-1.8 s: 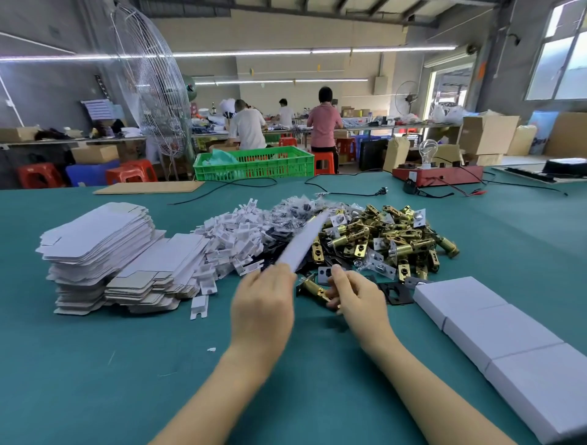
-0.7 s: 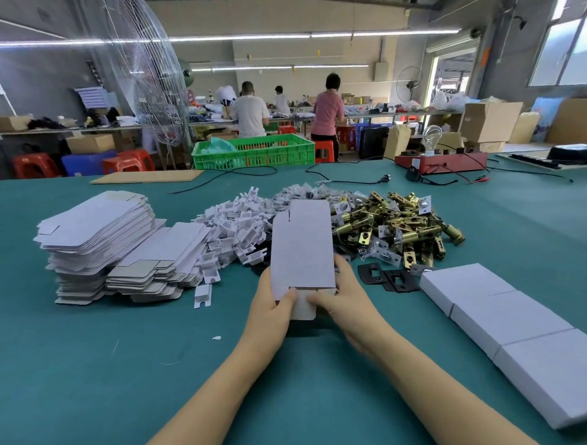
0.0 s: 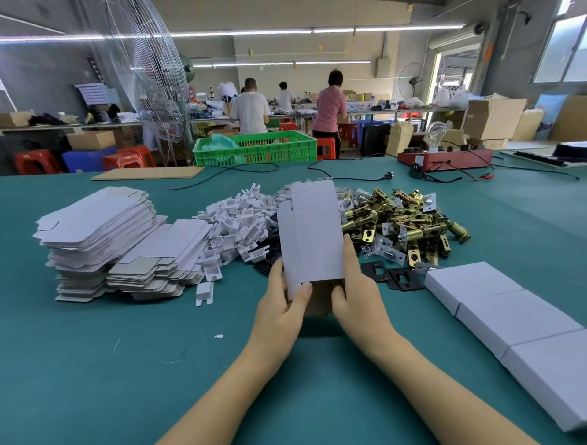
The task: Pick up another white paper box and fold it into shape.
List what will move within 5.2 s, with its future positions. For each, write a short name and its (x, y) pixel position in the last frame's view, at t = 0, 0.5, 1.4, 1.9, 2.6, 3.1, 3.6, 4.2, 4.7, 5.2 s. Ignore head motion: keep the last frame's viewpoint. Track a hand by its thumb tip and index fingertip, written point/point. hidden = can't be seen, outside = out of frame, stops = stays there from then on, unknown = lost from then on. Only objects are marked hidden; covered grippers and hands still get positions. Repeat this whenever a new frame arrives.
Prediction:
white paper box: (312, 243) (299, 251) (310, 253) (301, 253) (332, 255) (338, 271) (321, 269) (320, 274) (318, 275) (319, 278)
left hand: (306, 281)/(293, 254) (296, 269)/(288, 267) (301, 270)/(298, 260) (301, 257)/(294, 249) (322, 281)/(307, 252) (330, 277)/(323, 260) (317, 275)/(290, 224) (314, 271)/(304, 232) (312, 274)/(302, 240) (314, 275)/(305, 238)
right hand: (334, 284)/(344, 231) (323, 290)/(335, 236) (322, 262)/(318, 252) (313, 265)/(312, 252) (336, 242)/(333, 225) (330, 245)/(348, 229) (333, 251)/(330, 243) (333, 259)/(328, 248) (332, 244)/(337, 219) (337, 238)/(335, 238)

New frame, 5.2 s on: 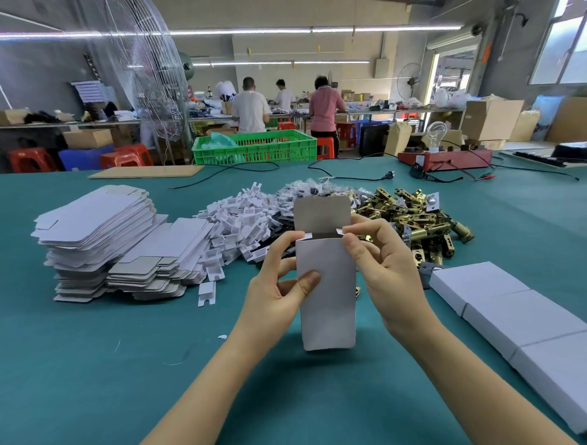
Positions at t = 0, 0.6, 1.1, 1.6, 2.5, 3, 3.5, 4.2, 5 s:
white paper box: (327, 278) (328, 287) (332, 291) (336, 295) (328, 299) (329, 303) (329, 309) (309, 283) (318, 264)
left hand: (322, 275)/(312, 237) (324, 273)/(313, 236) (330, 273)/(317, 231) (333, 276)/(324, 238) (310, 234)/(318, 237) (315, 238)/(324, 245) (313, 242)/(328, 249) (288, 234)/(291, 227) (312, 281)/(289, 245)
right hand: (345, 237)/(343, 237) (346, 234)/(342, 222) (351, 223)/(342, 233) (353, 225)/(346, 226) (348, 235)/(341, 233) (349, 236)/(341, 234) (340, 248)/(344, 244) (322, 251)/(335, 234) (329, 276)/(319, 255)

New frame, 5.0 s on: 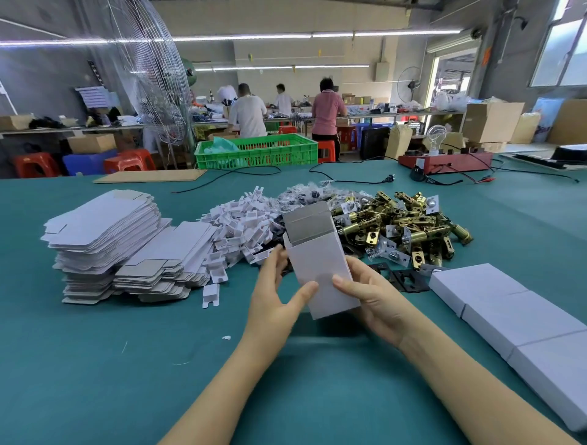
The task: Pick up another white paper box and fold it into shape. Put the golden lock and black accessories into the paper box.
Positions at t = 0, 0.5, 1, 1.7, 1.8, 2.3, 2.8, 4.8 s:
white paper box: (320, 266) (308, 279) (307, 279) (306, 277) (306, 277) (315, 276) (314, 280) hidden
golden lock latch: (427, 235) (427, 235) (427, 235) (417, 233) (415, 231) (360, 193) (332, 227) hidden
left hand: (314, 283)/(291, 247) (308, 294)/(296, 277) (311, 296)/(305, 270) (314, 297)/(307, 268) (311, 295)/(306, 268) (317, 299)/(313, 275) (320, 301)/(316, 274) unknown
right hand: (330, 277)/(321, 257) (317, 289)/(316, 274) (430, 235)/(434, 231) (427, 220)/(438, 224) (427, 220)/(438, 225) (380, 190)/(376, 199) (346, 199)/(364, 203) (237, 247)/(229, 238)

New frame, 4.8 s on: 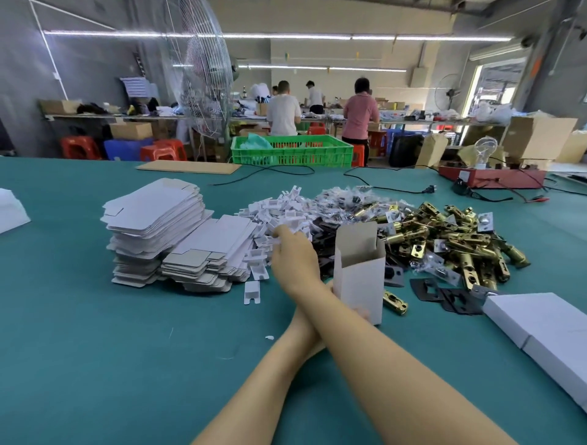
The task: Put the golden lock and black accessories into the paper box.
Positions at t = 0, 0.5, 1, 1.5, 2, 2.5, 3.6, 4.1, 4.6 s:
white paper box: hidden hidden (356, 303) (362, 287) (365, 292) (365, 288) (346, 279) stops
white plastic insert: hidden (260, 255) (293, 225) (401, 228) (360, 264) hidden hidden hidden hidden
black strike plate: (393, 274) (393, 274) (393, 274) (393, 274) (393, 274) (393, 274) (389, 276) (391, 264) (434, 262)
right hand: (283, 246)/(274, 236) (275, 257)/(270, 262) (304, 227)/(306, 217) (414, 224)/(414, 221) (367, 252)/(363, 253) (396, 239)/(385, 238) (384, 282)/(383, 270) (395, 264)/(394, 270) (431, 251)/(424, 254)

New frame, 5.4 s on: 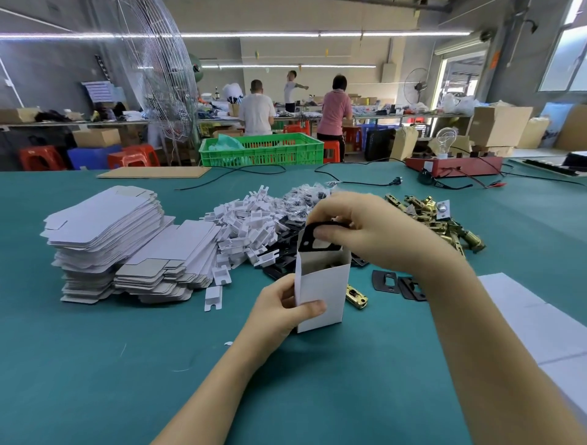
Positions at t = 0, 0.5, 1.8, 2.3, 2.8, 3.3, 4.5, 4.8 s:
white paper box: (322, 289) (319, 291) (295, 274) (296, 274) (293, 271) (293, 270) (306, 277) (313, 280)
black strike plate: (322, 238) (310, 259) hidden hidden hidden hidden hidden hidden
left hand: (327, 306)/(324, 277) (324, 304)/(323, 277) (305, 289)/(297, 270) (305, 286)/(297, 270) (304, 285)/(296, 269) (302, 285)/(296, 268) (317, 297)/(313, 268) (320, 303)/(319, 273)
right hand: (314, 226)/(303, 229) (313, 244)/(294, 246) (391, 242)/(389, 250) (376, 228)/(368, 224) (346, 212)/(346, 208) (298, 225)/(294, 215) (350, 212)/(350, 211) (363, 196)/(366, 191)

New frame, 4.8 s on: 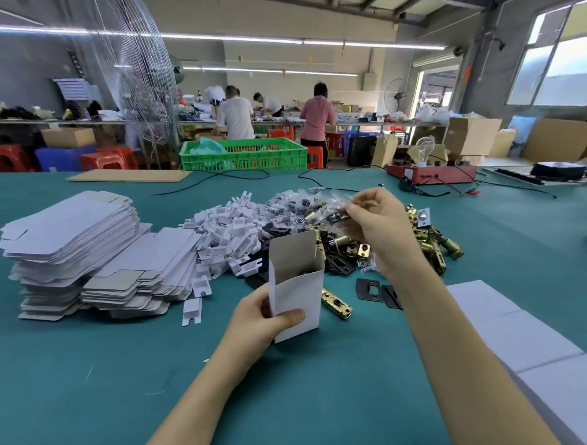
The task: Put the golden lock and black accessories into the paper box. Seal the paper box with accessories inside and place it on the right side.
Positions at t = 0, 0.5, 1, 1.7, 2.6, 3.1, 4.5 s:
white paper box: (297, 292) (300, 300) (300, 301) (298, 302) (300, 300) (299, 300) (301, 308)
small clear bag of screws: (331, 215) (295, 260) (296, 272) hidden (297, 277) (299, 277) hidden
left hand: (304, 315)/(304, 284) (309, 318)/(307, 288) (308, 317)/(307, 291) (307, 314)/(307, 290) (284, 274)/(307, 272) (287, 283)/(310, 275) (278, 281)/(297, 277)
right hand: (348, 205)/(351, 201) (297, 245)/(292, 245) (298, 252)/(288, 248) (296, 262)/(283, 268) (323, 260)/(299, 267) (330, 257)/(294, 276) (323, 270)/(312, 274)

